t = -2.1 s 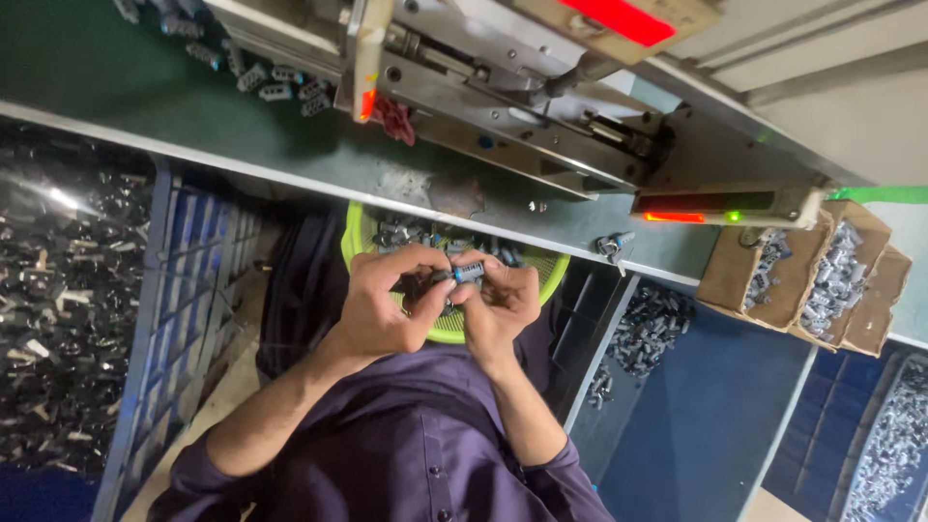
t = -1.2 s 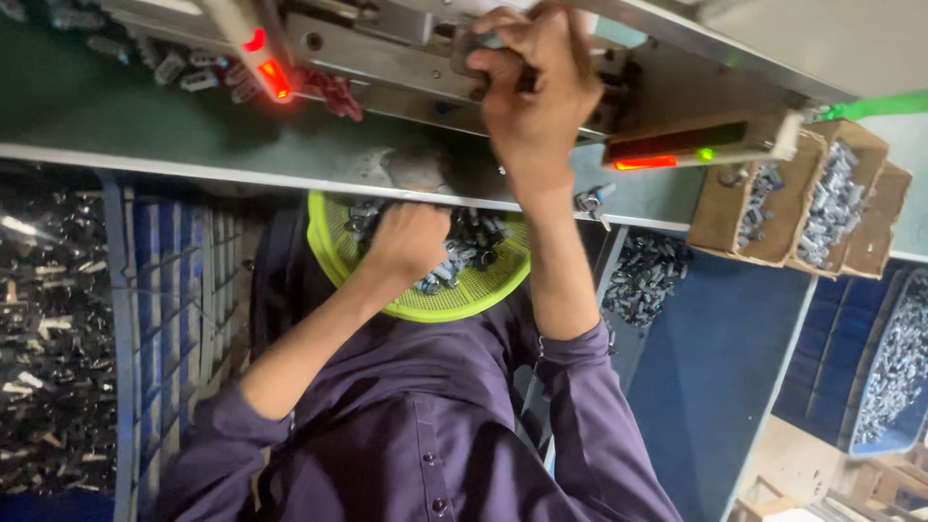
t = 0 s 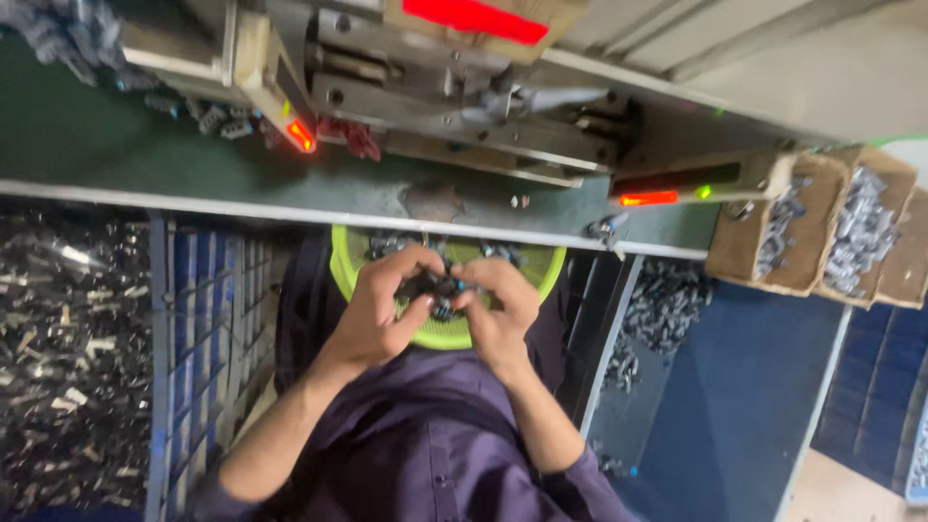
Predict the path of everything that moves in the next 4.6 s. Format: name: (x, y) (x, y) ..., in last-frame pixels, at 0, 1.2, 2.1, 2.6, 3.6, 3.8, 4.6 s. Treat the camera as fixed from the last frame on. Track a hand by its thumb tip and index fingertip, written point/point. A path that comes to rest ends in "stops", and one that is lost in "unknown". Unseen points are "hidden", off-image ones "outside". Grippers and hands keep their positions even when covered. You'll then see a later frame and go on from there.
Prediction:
black-headed keys: (422, 284) (372, 250) hidden hidden hidden hidden hidden
left hand: (432, 300)/(437, 272) (399, 264)/(375, 227) (231, 424)/(262, 394) (423, 278)/(436, 258) (460, 307)/(454, 290) (452, 307)/(448, 296) (367, 310)/(390, 325)
right hand: (457, 289)/(466, 278) (430, 272)/(454, 241) (494, 232)/(526, 229) (496, 93)/(492, 96) (480, 299)/(513, 281) (458, 304)/(488, 291) (499, 88)/(500, 80)

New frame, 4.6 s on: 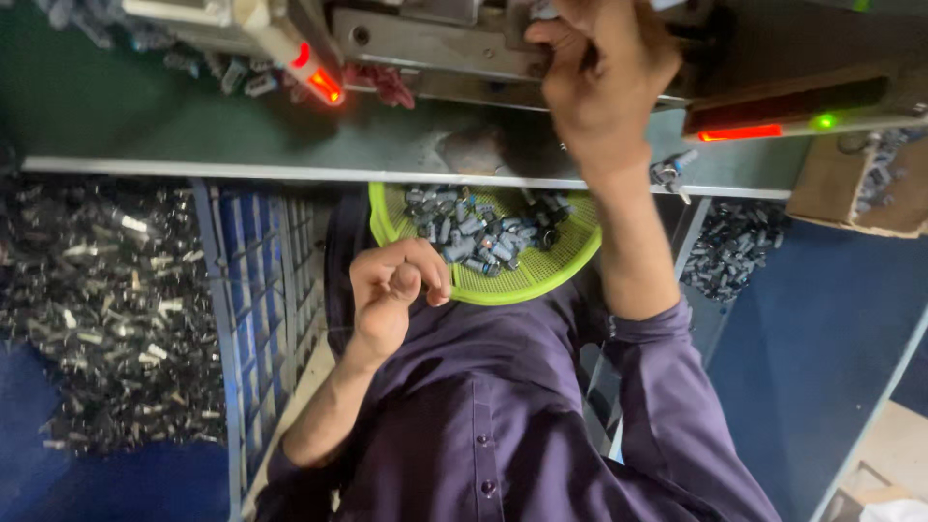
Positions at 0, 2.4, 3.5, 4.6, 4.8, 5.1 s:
grey lock cylinder with blue cap: hidden hidden (493, 258) (536, 14) hidden hidden
left hand: (409, 270)/(434, 283) (524, 218)/(527, 209) (488, 257)/(483, 245) (432, 275)/(458, 280) (415, 275)/(439, 276) (437, 269)/(422, 254)
right hand: outside (582, 76)/(566, 57) (479, 267)/(500, 242) (573, 20)/(573, 8) (582, 41)/(561, 28) (462, 255)/(467, 242)

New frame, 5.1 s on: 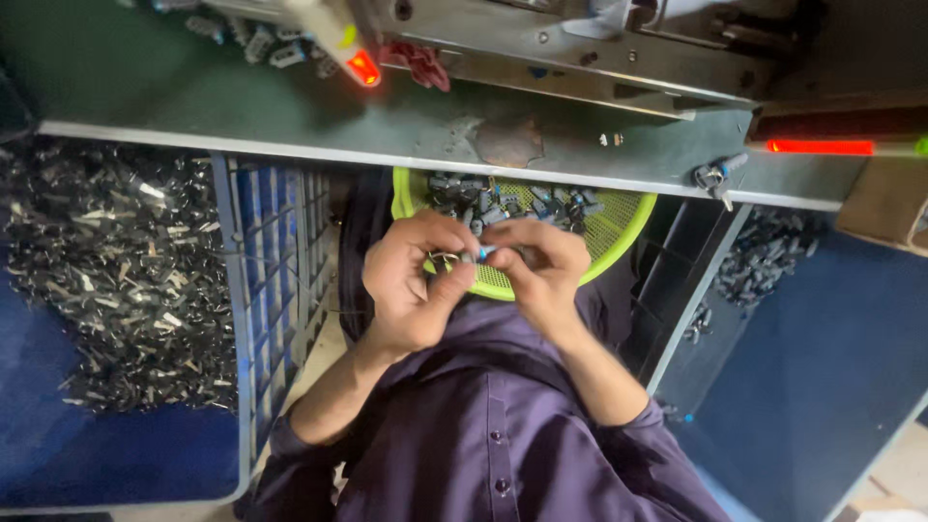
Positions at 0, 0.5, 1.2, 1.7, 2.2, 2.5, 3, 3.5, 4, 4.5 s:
grey lock cylinder with blue cap: (486, 252) (518, 242) hidden hidden hidden hidden hidden hidden hidden hidden
grey lock cylinder with blue cap: hidden hidden hidden hidden (526, 243) (528, 248) (638, 62) hidden hidden hidden
black-headed keys: (447, 260) (474, 260) hidden hidden hidden hidden hidden hidden hidden hidden
left hand: (462, 263)/(446, 246) (491, 266)/(488, 246) (476, 229)/(486, 211) (475, 198)/(488, 184) (508, 244)/(500, 228) (520, 248)/(506, 234) (463, 254)/(461, 244) (465, 175)/(469, 166) (461, 240)/(460, 226) (495, 257)/(489, 239)
right hand: (486, 247)/(492, 234) (517, 248)/(550, 232) (632, 27)/(634, 57) (580, 196)/(583, 202) (526, 246)/(530, 223) (514, 246)/(554, 227) (628, 73)/(659, 94) (636, 65)/(615, 58) (509, 272)/(528, 246) (511, 250)/(514, 230)

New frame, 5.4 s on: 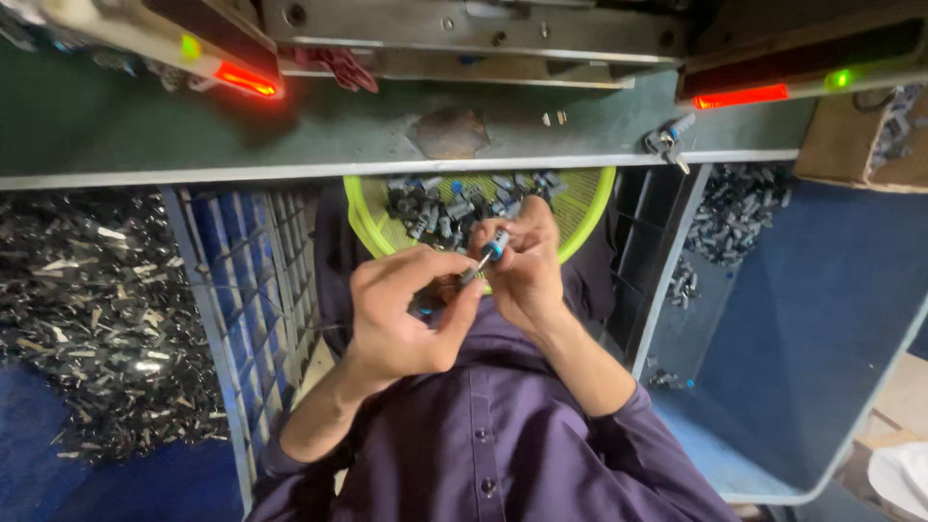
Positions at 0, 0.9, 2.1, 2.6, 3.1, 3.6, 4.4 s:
grey lock cylinder with blue cap: (496, 245) (475, 259) hidden (471, 249) (593, 65) hidden hidden
black-headed keys: (452, 283) (413, 271) hidden (406, 266) hidden hidden hidden
left hand: (471, 278)/(464, 266) (471, 261)/(463, 243) (460, 274)/(443, 276) (453, 250)/(447, 242) (454, 294)/(462, 257) (429, 198)/(429, 185) (475, 251)/(473, 239)
right hand: (504, 251)/(518, 226) (477, 266)/(498, 244) (434, 284)/(426, 254) (474, 241)/(502, 235) (581, 68)/(626, 82) unknown

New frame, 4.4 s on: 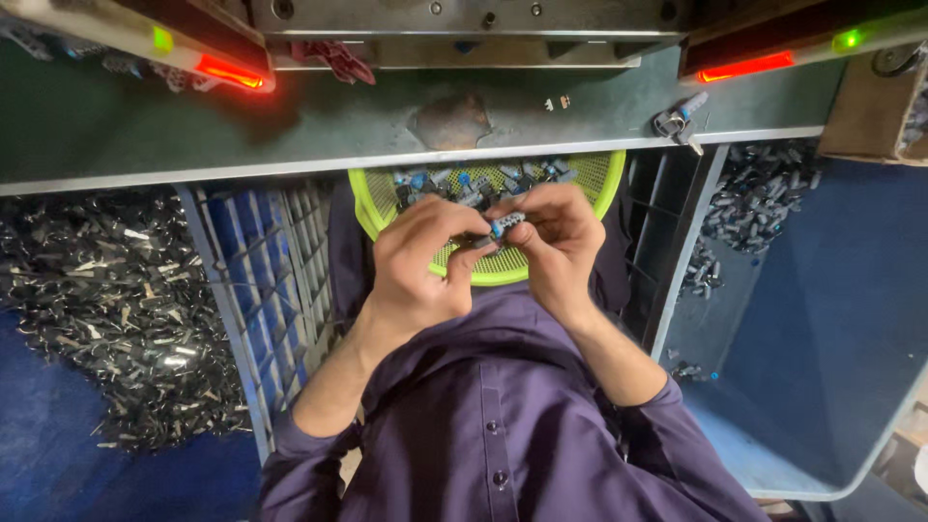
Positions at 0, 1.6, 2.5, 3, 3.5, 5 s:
left hand: (477, 242)/(474, 230) (385, 275)/(425, 289) (449, 280)/(436, 267) (458, 239)/(454, 226) (457, 208)/(455, 202) (462, 246)/(455, 232)
right hand: (508, 229)/(520, 209) (585, 57)/(569, 38) (503, 214)/(518, 202) unknown

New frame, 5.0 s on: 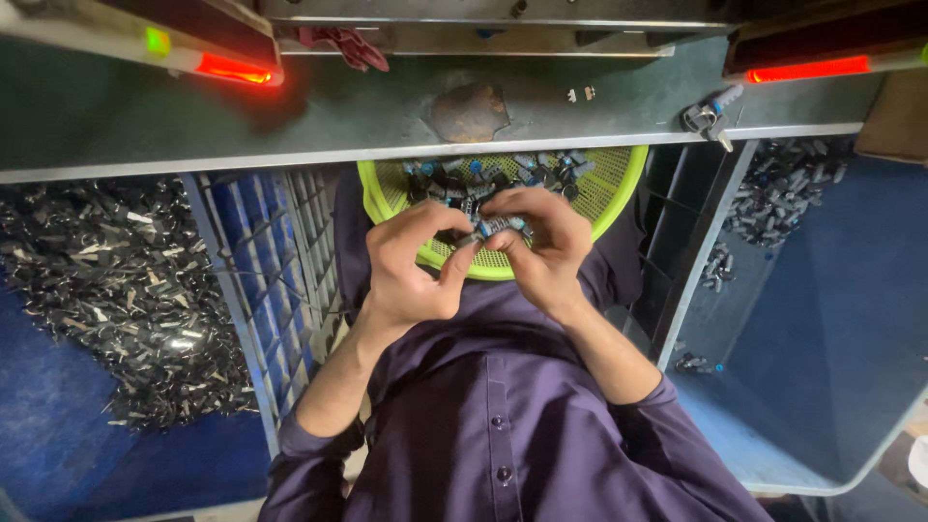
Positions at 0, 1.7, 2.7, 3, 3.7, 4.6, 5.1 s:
grey lock cylinder with blue cap: hidden hidden (543, 198) (595, 4) (554, 200) (500, 241) hidden
black-headed keys: hidden hidden hidden (451, 226) (427, 242) (439, 238) (445, 236)
left hand: (473, 240)/(465, 225) (488, 223)/(507, 209) (469, 244)/(464, 235) (446, 218)/(459, 226) (468, 247)/(444, 239) (495, 232)/(515, 223) (479, 225)/(468, 199)

